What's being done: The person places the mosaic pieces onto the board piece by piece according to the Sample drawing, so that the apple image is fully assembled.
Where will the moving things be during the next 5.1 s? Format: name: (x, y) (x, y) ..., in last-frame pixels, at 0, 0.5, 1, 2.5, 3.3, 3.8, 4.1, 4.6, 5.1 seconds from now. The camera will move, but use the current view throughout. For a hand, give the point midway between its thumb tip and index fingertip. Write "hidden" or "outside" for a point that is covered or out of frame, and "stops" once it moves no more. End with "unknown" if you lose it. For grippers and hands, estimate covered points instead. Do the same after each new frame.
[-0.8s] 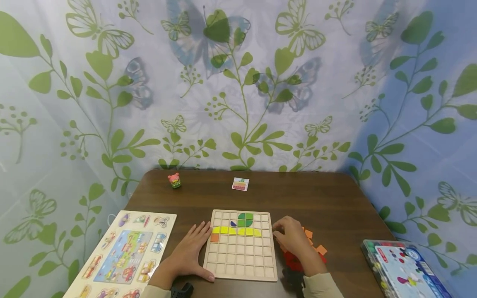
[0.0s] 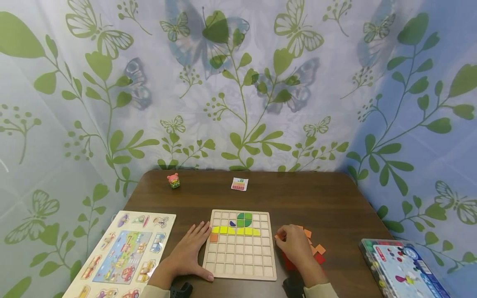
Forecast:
orange square tile: (278, 238) (267, 236) (232, 239) (222, 238) stops
orange square tile: (291, 228) (291, 228) (291, 228) hidden (290, 228) (287, 228) (275, 226) (242, 235) (230, 238)
right hand: (280, 239) (268, 238) (233, 242) (281, 227) (292, 229) (289, 228) (277, 228) (242, 241) (232, 242)

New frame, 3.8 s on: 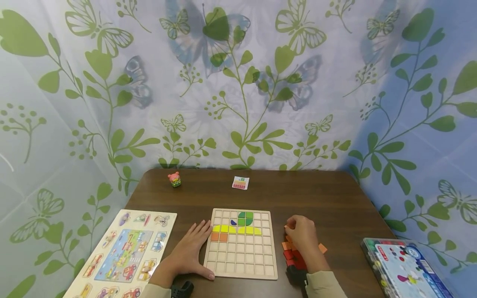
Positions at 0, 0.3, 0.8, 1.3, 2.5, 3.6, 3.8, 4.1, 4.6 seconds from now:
orange square tile: (288, 227) (276, 225) (243, 234) (231, 237) stops
orange square tile: (301, 228) (301, 228) (301, 228) (301, 228) (300, 227) (275, 228) (261, 233) (244, 236) (240, 238)
right hand: (290, 227) (278, 227) (243, 240) (233, 241) (299, 229) (275, 231) (260, 237) (245, 242) (242, 244)

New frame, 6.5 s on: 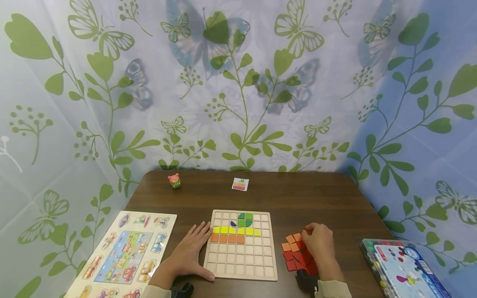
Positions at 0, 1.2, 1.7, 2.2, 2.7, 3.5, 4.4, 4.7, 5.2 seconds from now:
orange square tile: (305, 233) (250, 238) stops
orange square tile: (290, 239) (290, 239) (290, 239) (289, 239) (288, 239) (268, 236) (258, 240) stops
right hand: (309, 233) (250, 243) (250, 243) (286, 232) (289, 242) (269, 240) (266, 239) (291, 233) (297, 237)

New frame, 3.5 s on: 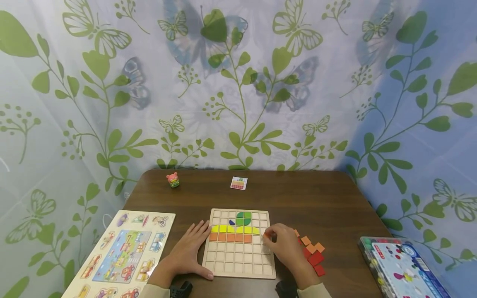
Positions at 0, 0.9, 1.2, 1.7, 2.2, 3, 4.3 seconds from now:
orange square tile: (267, 235) (256, 239) stops
orange square tile: (296, 233) (296, 233) (295, 233) (293, 233) (259, 233) (212, 245) (212, 245)
right hand: (268, 238) (264, 238) (290, 232) (296, 235) (260, 235) (213, 249) (280, 249)

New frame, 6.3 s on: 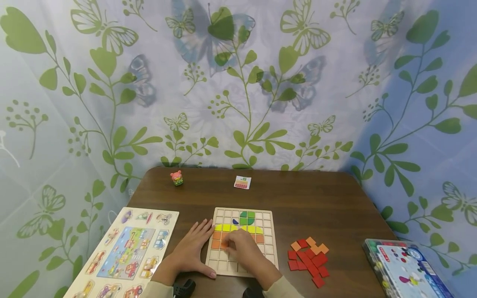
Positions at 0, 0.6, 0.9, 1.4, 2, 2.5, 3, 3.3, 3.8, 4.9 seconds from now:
orange square tile: (296, 246) (296, 246) (296, 246) (294, 246) (295, 247) (293, 247) (287, 241) (279, 236) (238, 242) (234, 246)
right hand: (226, 248) (231, 246) (260, 238) (294, 246) (296, 247) (294, 247) (289, 241) (280, 235) (237, 246) (274, 233)

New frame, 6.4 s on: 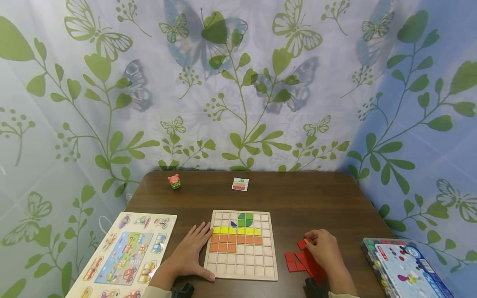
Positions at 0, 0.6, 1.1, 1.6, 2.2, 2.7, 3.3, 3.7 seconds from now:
orange square tile: (307, 240) (294, 233) (252, 240) (240, 248) stops
right hand: (310, 242) (296, 236) (251, 243) (241, 252) (262, 242) (306, 240) (315, 250) (310, 246)

